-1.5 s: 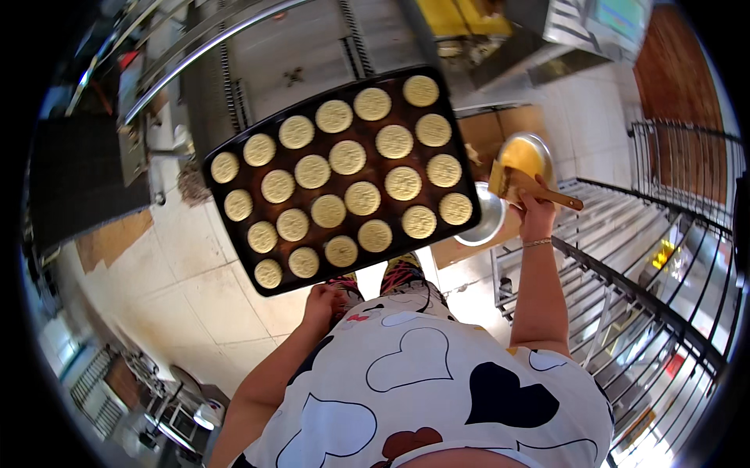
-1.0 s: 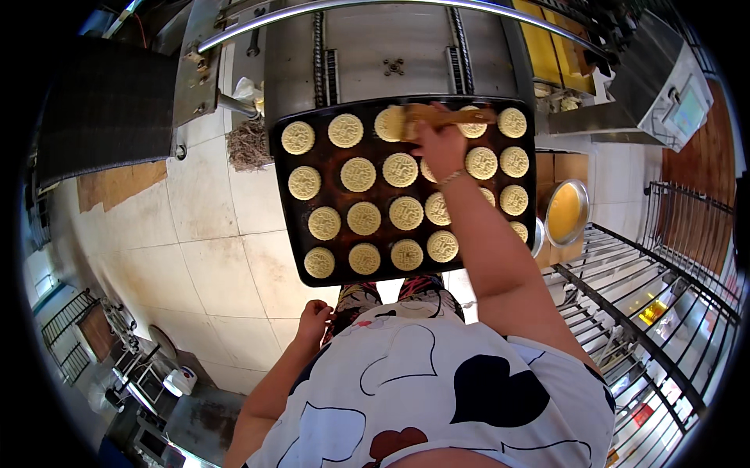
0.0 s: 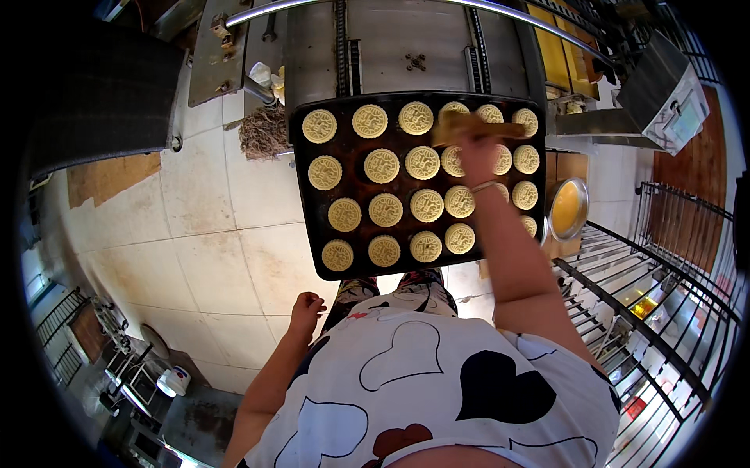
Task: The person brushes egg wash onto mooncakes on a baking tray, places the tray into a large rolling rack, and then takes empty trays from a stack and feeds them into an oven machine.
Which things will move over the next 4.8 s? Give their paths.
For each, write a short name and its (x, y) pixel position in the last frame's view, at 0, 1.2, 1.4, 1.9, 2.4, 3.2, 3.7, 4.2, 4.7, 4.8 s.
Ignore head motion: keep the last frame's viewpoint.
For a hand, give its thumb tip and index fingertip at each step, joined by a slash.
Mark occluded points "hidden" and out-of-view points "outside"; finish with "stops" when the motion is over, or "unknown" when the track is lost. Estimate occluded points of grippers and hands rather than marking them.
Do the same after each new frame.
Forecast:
wooden pastry brush: (473, 129) (529, 150) (561, 170) (570, 225) (562, 232) (523, 203) (435, 194) (393, 244) (477, 244) (449, 249)
left hand: (321, 301)/(318, 298) (364, 297)/(359, 292) (378, 294)/(373, 290) (408, 298)/(402, 290) (393, 301)/(387, 294) (334, 319)/(328, 312) (323, 317)/(318, 310) (323, 314)/(318, 307) stops
right hand: (461, 131)/(466, 129) (525, 156)/(532, 145) (552, 174)/(558, 166) (567, 226)/(574, 221) (557, 234)/(563, 228) (502, 203)/(518, 188) (427, 201)/(439, 187) (390, 251)/(398, 237) (464, 248)/(472, 236) (441, 253)/(450, 238)

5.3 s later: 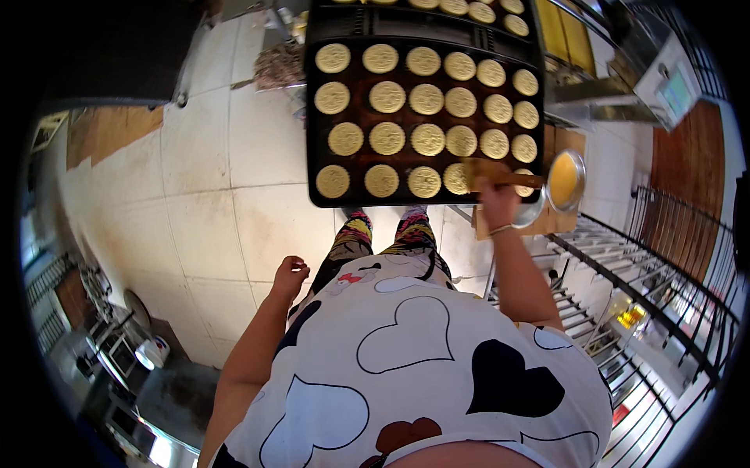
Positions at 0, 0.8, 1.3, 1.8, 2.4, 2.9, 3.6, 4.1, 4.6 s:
wooden pastry brush: (498, 177) (333, 26) (386, 97) (477, 129) (546, 136) (562, 155) (581, 221) (542, 202) (492, 178)
left hand: (308, 269)/(303, 262) (304, 290)/(300, 285) (316, 280)/(310, 276) (336, 269)/(329, 263) (369, 254)/(361, 247) (372, 254)/(366, 248) (346, 248)/(341, 239) (360, 245)/(355, 236) (287, 220)/(282, 219)
right hand: (484, 184)/(491, 176) (335, 46)/(341, 36) (386, 112)/(394, 105) (477, 140)/(477, 135) (541, 141)/(536, 134) (549, 158)/(549, 149) (561, 215)/(565, 209) (540, 201)/(535, 197) (537, 210)/(523, 211)

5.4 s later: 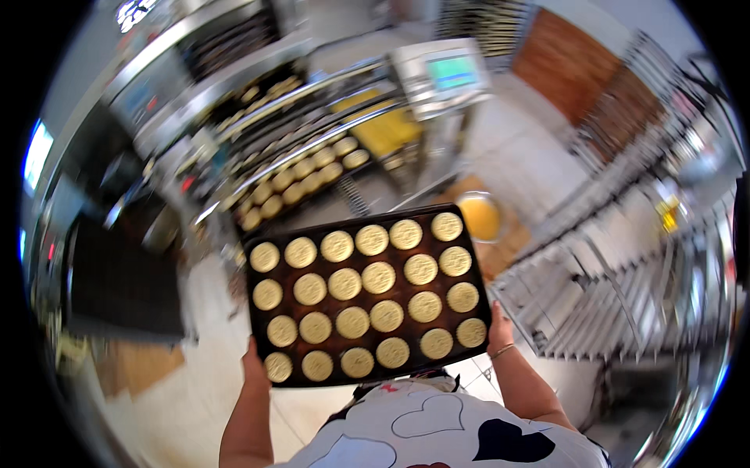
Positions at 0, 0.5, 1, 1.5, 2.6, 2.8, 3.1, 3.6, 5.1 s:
black baking tray of mooncakes: (367, 298) (556, 340) (722, 300) (722, 201) (722, 187) (722, 187) hidden hidden hidden
empty dark baking tray: hidden hidden hidden hidden hidden hidden hidden (53, 226) (58, 195)
left hand: (251, 343)/(264, 339) (239, 276)/(295, 259) (597, 79)/(641, 99) (668, 79)/(663, 81) (378, 298)/(377, 279) (277, 343)/(277, 325) (214, 389)/(209, 378) (167, 331)/(165, 322) (66, 254)/(66, 253)
right hand: (497, 304)/(484, 316) outside unknown

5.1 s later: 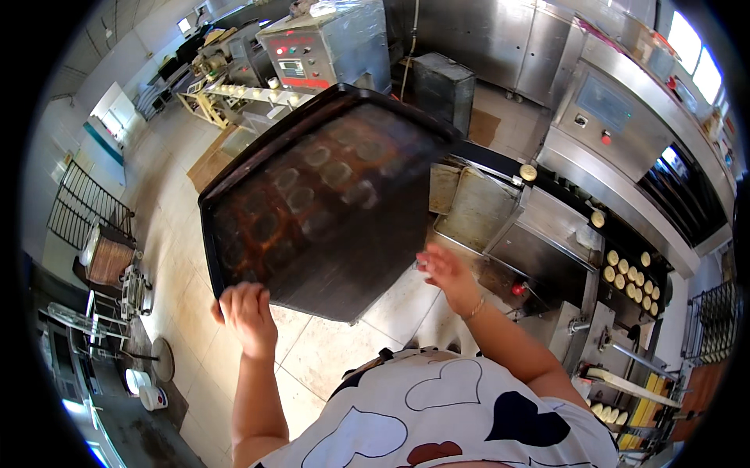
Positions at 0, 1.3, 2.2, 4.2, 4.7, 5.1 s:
empty dark baking tray: (316, 187) (481, 184) (516, 97) hidden hidden hidden
left hand: (263, 293)/(260, 289) (367, 167)/(407, 124) (311, 175)/(330, 155) (168, 261)/(166, 255) stops
right hand: (435, 267)/(430, 258) (481, 299)/(530, 320) (470, 96)/(502, 99) (366, 316)/(371, 312) stops

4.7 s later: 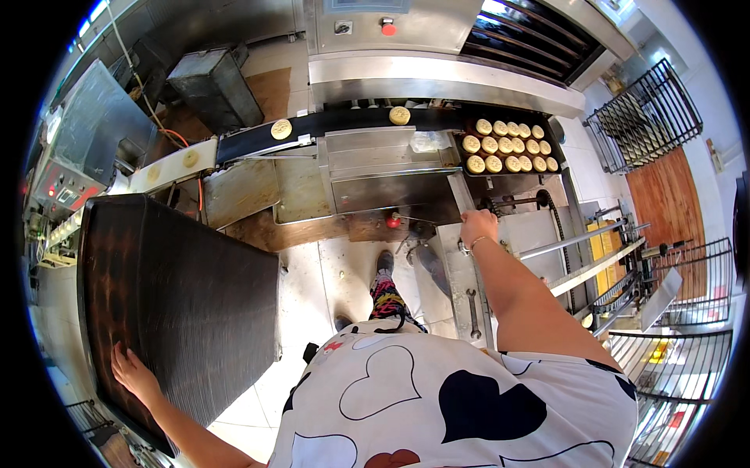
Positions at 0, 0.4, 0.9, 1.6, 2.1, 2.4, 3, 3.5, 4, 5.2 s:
empty dark baking tray: (112, 310) (112, 310) (112, 310) (106, 313) (127, 360) (146, 366) (246, 359) (597, 51) outside hidden
left hand: (125, 352)/(116, 343) (124, 352)/(115, 343) (125, 350)/(115, 342) (157, 397)/(153, 399) (192, 440)/(188, 443) outside outside/(97, 368) (521, 28)/outside (377, 79)/(377, 47) (280, 463)/(277, 443)
right hand: (470, 223)/(465, 218) (470, 223)/(464, 219) (472, 223)/(467, 220) (472, 211)/(471, 208) (238, 273)/(226, 275) (244, 298)/(221, 296) (542, 418)/(604, 343) (648, 136)/(667, 139) outside outside

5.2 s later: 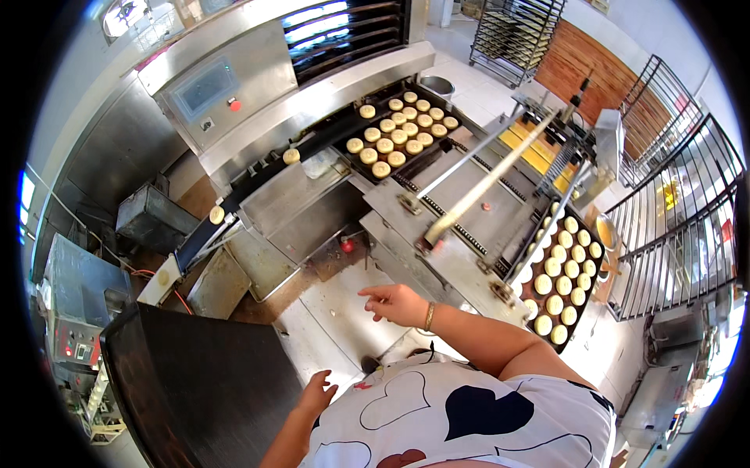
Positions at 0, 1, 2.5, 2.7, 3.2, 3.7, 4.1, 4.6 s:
wooden pastry brush: hidden (628, 274) (598, 271) (602, 267) (608, 257) (619, 228) (612, 231) (613, 239)
left hand: (338, 387)/(330, 372) (532, 372)/(532, 361) (545, 275)/(534, 263) (552, 273)/(544, 263) (582, 320)/(575, 321) (565, 322)/(562, 320) (573, 331)/(570, 330) (577, 329)/(576, 329)
right hand: (372, 305)/(363, 294) (600, 352)/(597, 346) (613, 278)/(613, 277) (612, 275)/(610, 275) (599, 264)/(597, 258) (612, 234)/(612, 228) (605, 236)/(603, 233) (608, 246)/(606, 239)

